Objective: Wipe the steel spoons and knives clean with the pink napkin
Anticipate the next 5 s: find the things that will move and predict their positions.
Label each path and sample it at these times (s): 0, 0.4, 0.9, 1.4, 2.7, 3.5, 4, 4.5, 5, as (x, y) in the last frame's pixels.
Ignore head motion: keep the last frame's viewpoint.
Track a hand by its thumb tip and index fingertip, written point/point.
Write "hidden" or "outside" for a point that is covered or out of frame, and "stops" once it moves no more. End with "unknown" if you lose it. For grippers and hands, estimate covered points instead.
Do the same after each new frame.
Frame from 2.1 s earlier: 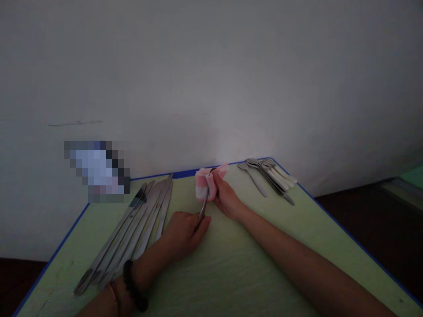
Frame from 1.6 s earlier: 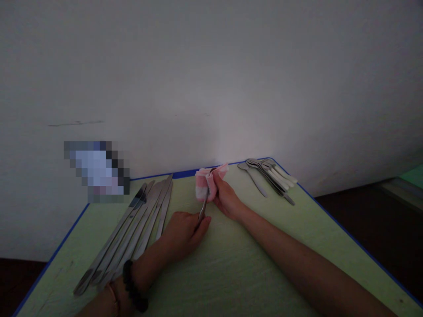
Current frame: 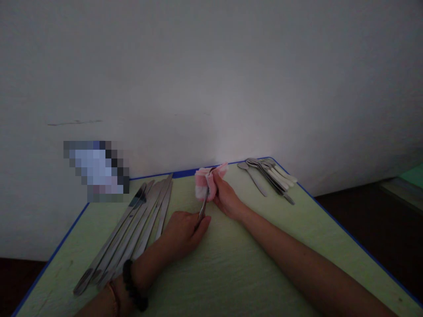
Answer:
pink napkin: (208, 181) (208, 181) (209, 182) (208, 182) (208, 182) (214, 175) stops
left hand: (208, 217)/(199, 233) (208, 217)/(199, 233) (208, 217)/(200, 233) (208, 217)/(200, 232) (208, 217)/(200, 232) (205, 218)/(190, 236) (206, 215)/(191, 234) (200, 202)/(188, 225) (204, 204)/(203, 202)
right hand: (213, 168)/(199, 178) (213, 169)/(199, 179) (213, 169)/(198, 178) (213, 168)/(199, 179) (213, 168)/(199, 180) (215, 169)/(210, 173) stops

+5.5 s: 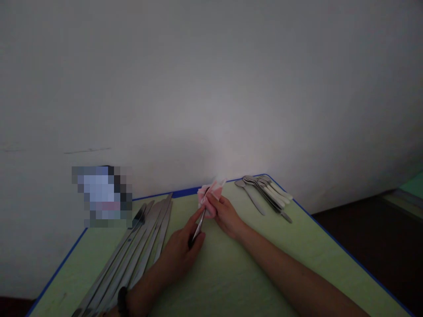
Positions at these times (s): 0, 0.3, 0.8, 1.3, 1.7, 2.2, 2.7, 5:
left hand: (202, 233)/(203, 208) (203, 234)/(205, 209) (201, 238)/(206, 212) (202, 244)/(206, 213) (206, 243)/(208, 215) (205, 242)/(208, 214) (203, 244)/(207, 214) (205, 236)/(210, 215)

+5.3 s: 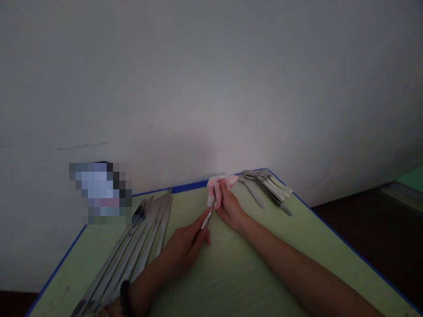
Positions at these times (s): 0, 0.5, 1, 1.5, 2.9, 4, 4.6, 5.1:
pink napkin: (219, 188) (213, 191) (213, 190) (213, 190) (208, 193) (206, 196) stops
left hand: (205, 230)/(211, 208) (205, 230)/(210, 209) (201, 227)/(206, 207) (202, 228)/(206, 208) (205, 235)/(199, 245) (207, 237)/(200, 245) stops
right hand: (219, 178)/(212, 184) (207, 193)/(207, 191) (213, 185)/(209, 187) (213, 183)/(210, 185) (208, 187)/(204, 188) (205, 190)/(203, 191) stops

